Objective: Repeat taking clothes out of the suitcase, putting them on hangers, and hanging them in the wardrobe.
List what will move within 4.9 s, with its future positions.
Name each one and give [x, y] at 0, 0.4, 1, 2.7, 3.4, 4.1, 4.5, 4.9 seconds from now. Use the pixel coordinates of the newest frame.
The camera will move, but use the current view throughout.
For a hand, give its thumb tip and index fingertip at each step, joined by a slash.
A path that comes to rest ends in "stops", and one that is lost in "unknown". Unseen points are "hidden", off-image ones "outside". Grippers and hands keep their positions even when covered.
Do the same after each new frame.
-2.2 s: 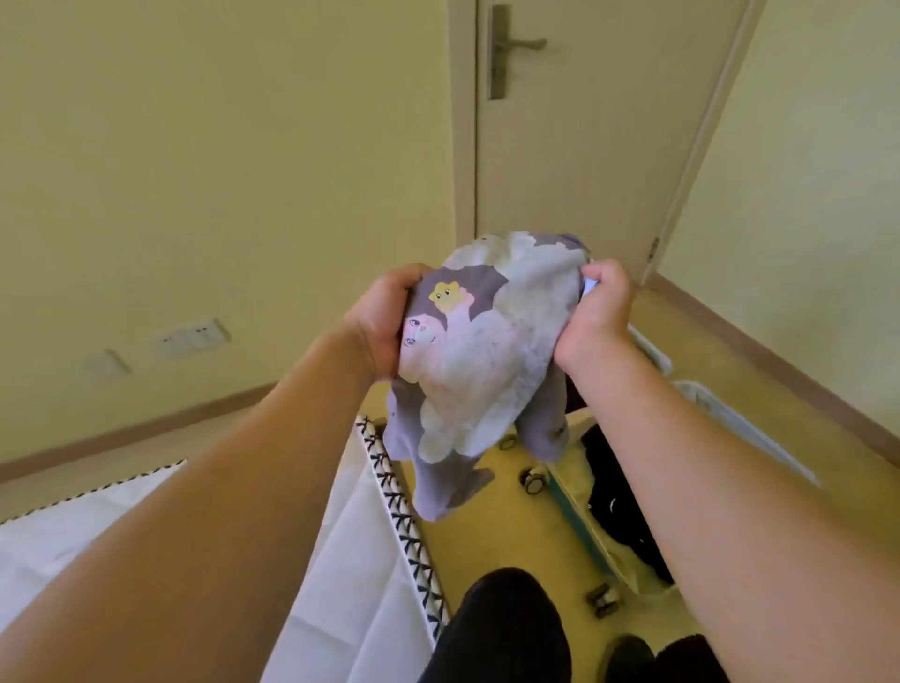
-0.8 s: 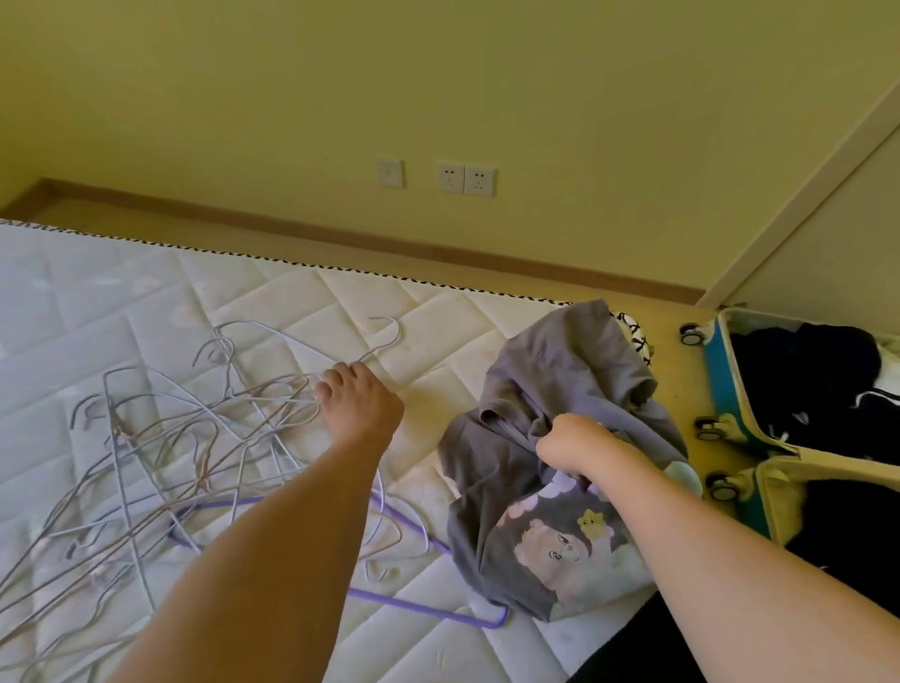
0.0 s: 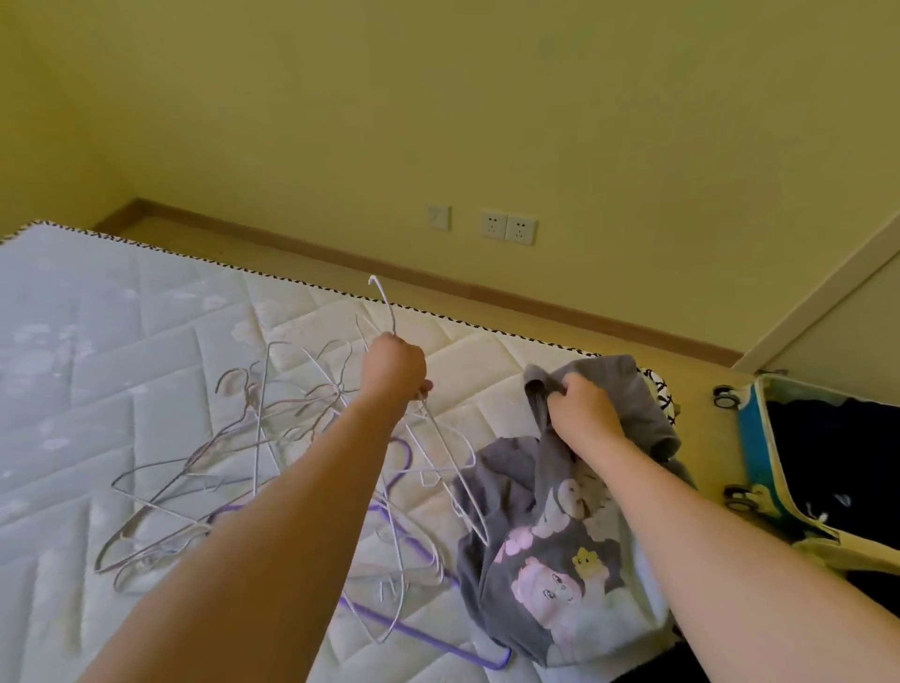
gray cartoon print T-shirt: [562, 521] [569, 537] [571, 548] [595, 611] [573, 574] [854, 537] outside outside
white wire hanger: [382, 401] [396, 435] [434, 426] [447, 370] [461, 301] outside hidden hidden
left hand: [402, 353]/[406, 352] [394, 381]/[404, 383] [420, 381]/[434, 388] [464, 293]/[466, 282] [478, 232]/[481, 217] outside unknown
right hand: [561, 393]/[558, 400] [591, 377]/[594, 388] [560, 405]/[573, 414] [596, 428]/[608, 448] [497, 401]/[505, 408] outside unknown

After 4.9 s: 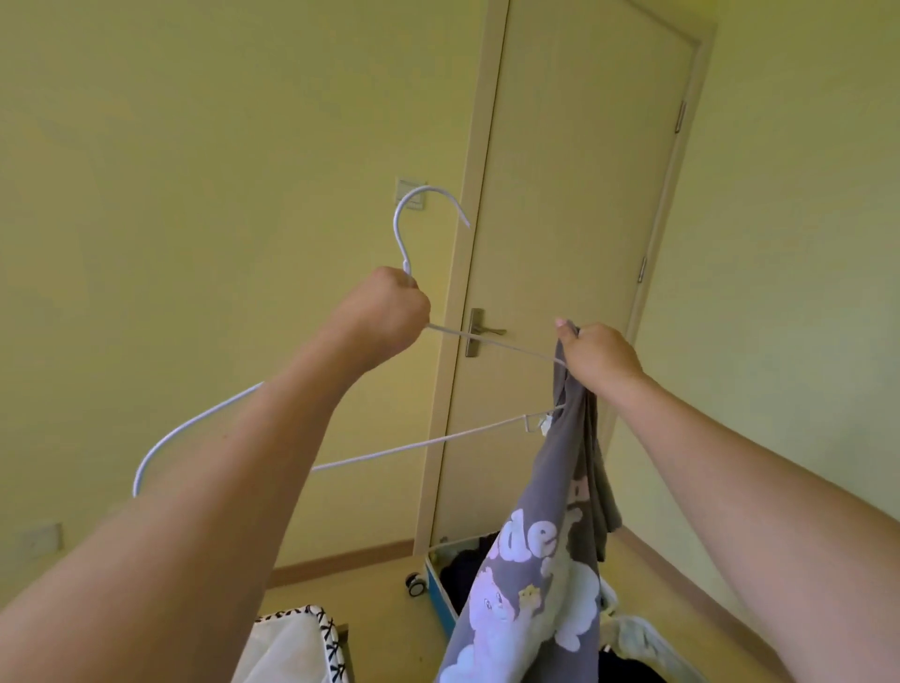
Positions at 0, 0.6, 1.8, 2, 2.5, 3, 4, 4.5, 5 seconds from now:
gray cartoon print T-shirt: [537, 549] [544, 526] [634, 505] [625, 511] [633, 523] [647, 527] [689, 524] [699, 533] [609, 524]
white wire hanger: [387, 380] [442, 369] [495, 395] [470, 365] [475, 355] [506, 377] [553, 382] [638, 285] [661, 350]
left hand: [412, 310]/[418, 321] [486, 302]/[489, 302] [534, 317]/[534, 326] [501, 276]/[499, 299] [495, 271]/[498, 293] [537, 299]/[537, 313] [578, 303]/[557, 276] [583, 481]/[585, 471] [497, 306]/[475, 302]
right hand: [560, 316]/[575, 359] [594, 336]/[608, 358] [593, 295]/[632, 327] [633, 301]/[662, 339] [655, 317]/[702, 351] [666, 311]/[672, 337] [647, 314]/[669, 332] [736, 283]/[727, 303] [744, 375]/[737, 381]

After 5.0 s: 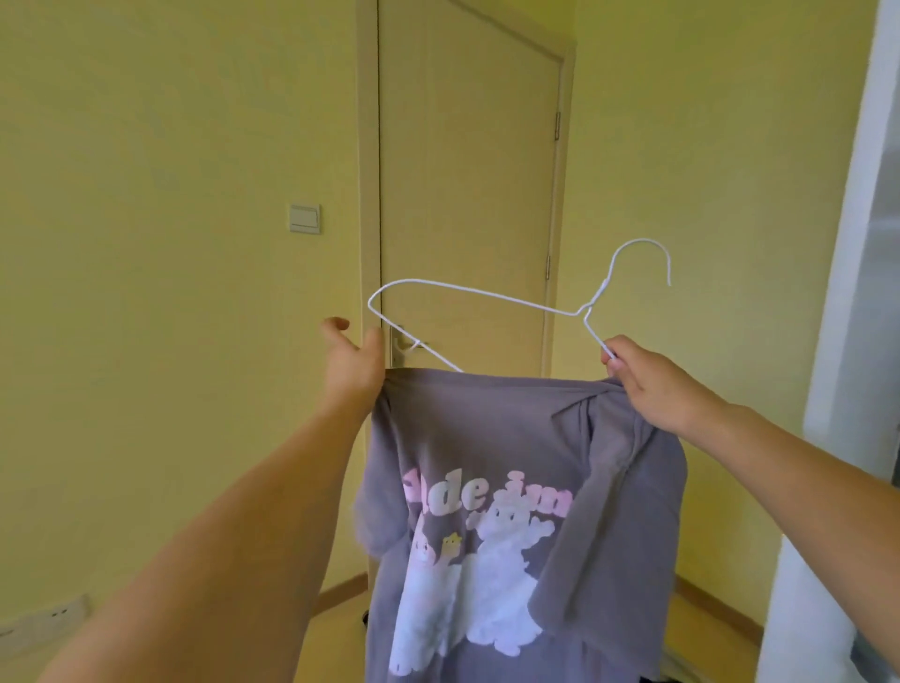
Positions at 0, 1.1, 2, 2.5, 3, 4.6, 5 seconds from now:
gray cartoon print T-shirt: [513, 528] [558, 556] [557, 524] [579, 509] outside hidden outside
white wire hanger: [541, 349] [620, 398] [606, 400] [629, 334] outside hidden outside
left hand: [379, 329]/[360, 328] [438, 415]/[456, 389] [462, 354]/[478, 349] [534, 278]/[487, 314] outside/[855, 247] unknown
right hand: [613, 361]/[608, 368] [622, 354]/[654, 384] [584, 363]/[625, 382] [587, 253]/[614, 286] outside outside outside

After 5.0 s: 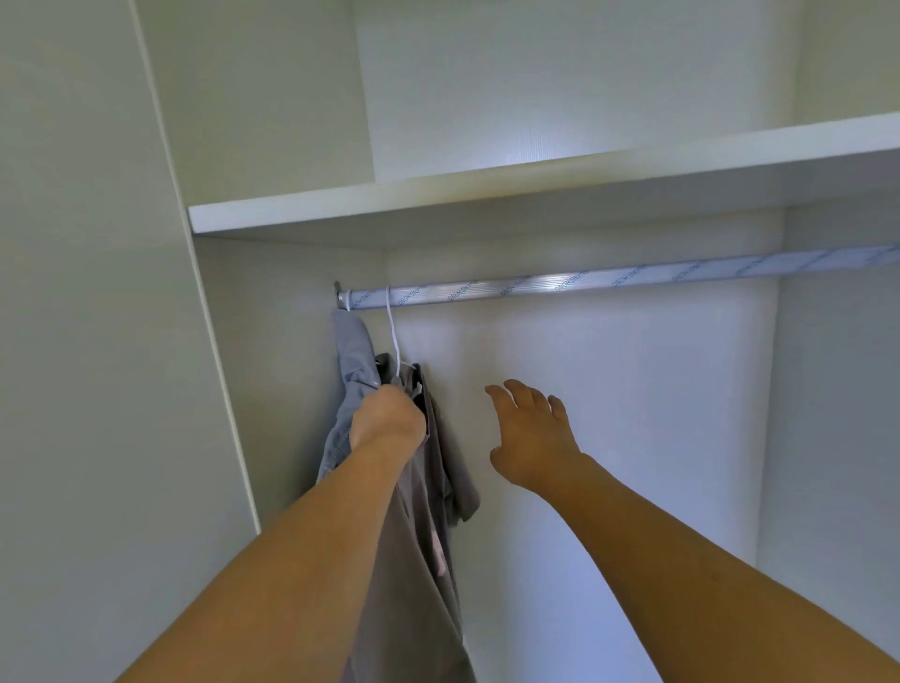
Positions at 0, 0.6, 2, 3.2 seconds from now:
gray cartoon print T-shirt: [419, 535] outside hidden hidden
white wire hanger: [399, 387] [363, 498] hidden hidden
left hand: [399, 408]/[394, 410] [345, 549]/[307, 509] unknown
right hand: [496, 443]/[489, 380] [455, 619]/[457, 508] unknown

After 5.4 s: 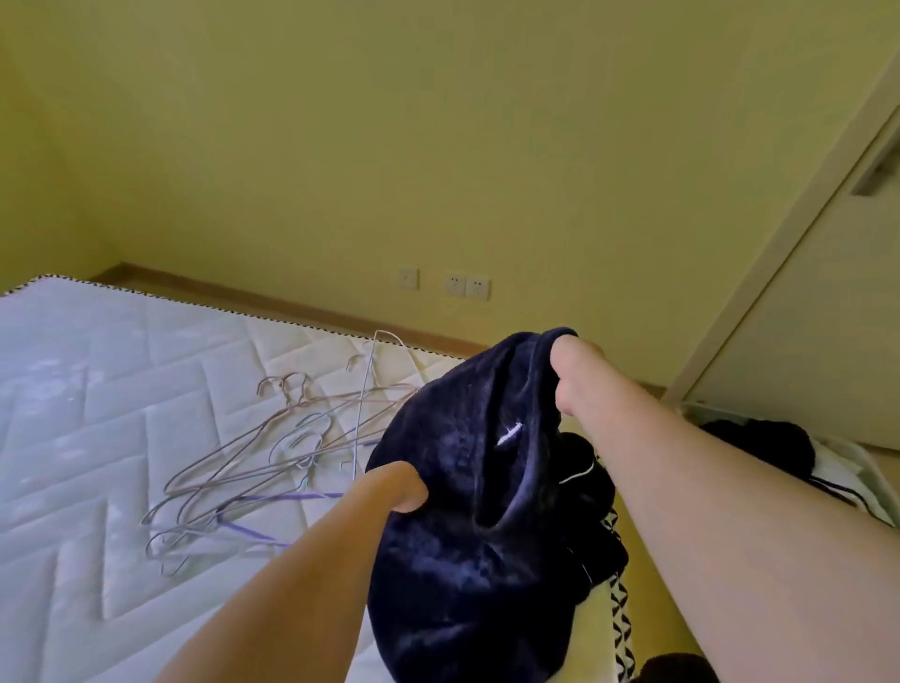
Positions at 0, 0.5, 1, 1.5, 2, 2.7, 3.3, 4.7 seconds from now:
navy velvet top: [478, 514] [500, 486] [487, 509] [491, 509] [486, 506] [502, 482] [515, 472] [750, 462]
pale pink wire hanger: [274, 444] [274, 444] [274, 444] [313, 464] [313, 465] [362, 380] [487, 323] [854, 265]
left hand: [406, 501]/[402, 516] [394, 467]/[385, 444] [372, 415]/[378, 408] [364, 447]/[331, 428] [344, 423]/[304, 415] [388, 317]/[390, 318] [515, 237]/[520, 230] [598, 256]/[593, 246]
right hand: [550, 351]/[546, 350] [640, 325]/[655, 311] [509, 385]/[487, 364] [520, 400]/[498, 384] [450, 413]/[457, 398] [558, 380]/[541, 386] [656, 339]/[628, 350] outside

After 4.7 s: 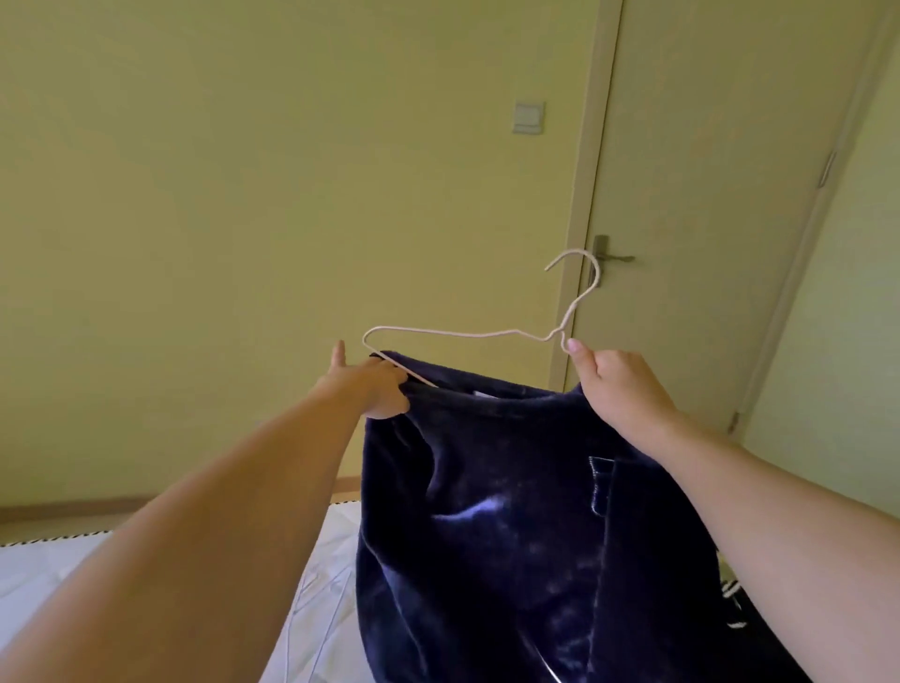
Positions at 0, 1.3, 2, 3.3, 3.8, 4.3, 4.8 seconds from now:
navy velvet top: [527, 535] [530, 488] [550, 526] outside hidden hidden hidden
pale pink wire hanger: [541, 373] [572, 347] [603, 388] hidden hidden hidden hidden
left hand: [400, 395]/[399, 384] [415, 238]/[425, 273] [513, 305]/[495, 322] unknown
right hand: [575, 339]/[602, 390] [596, 307]/[609, 367] [581, 359]/[614, 379] unknown

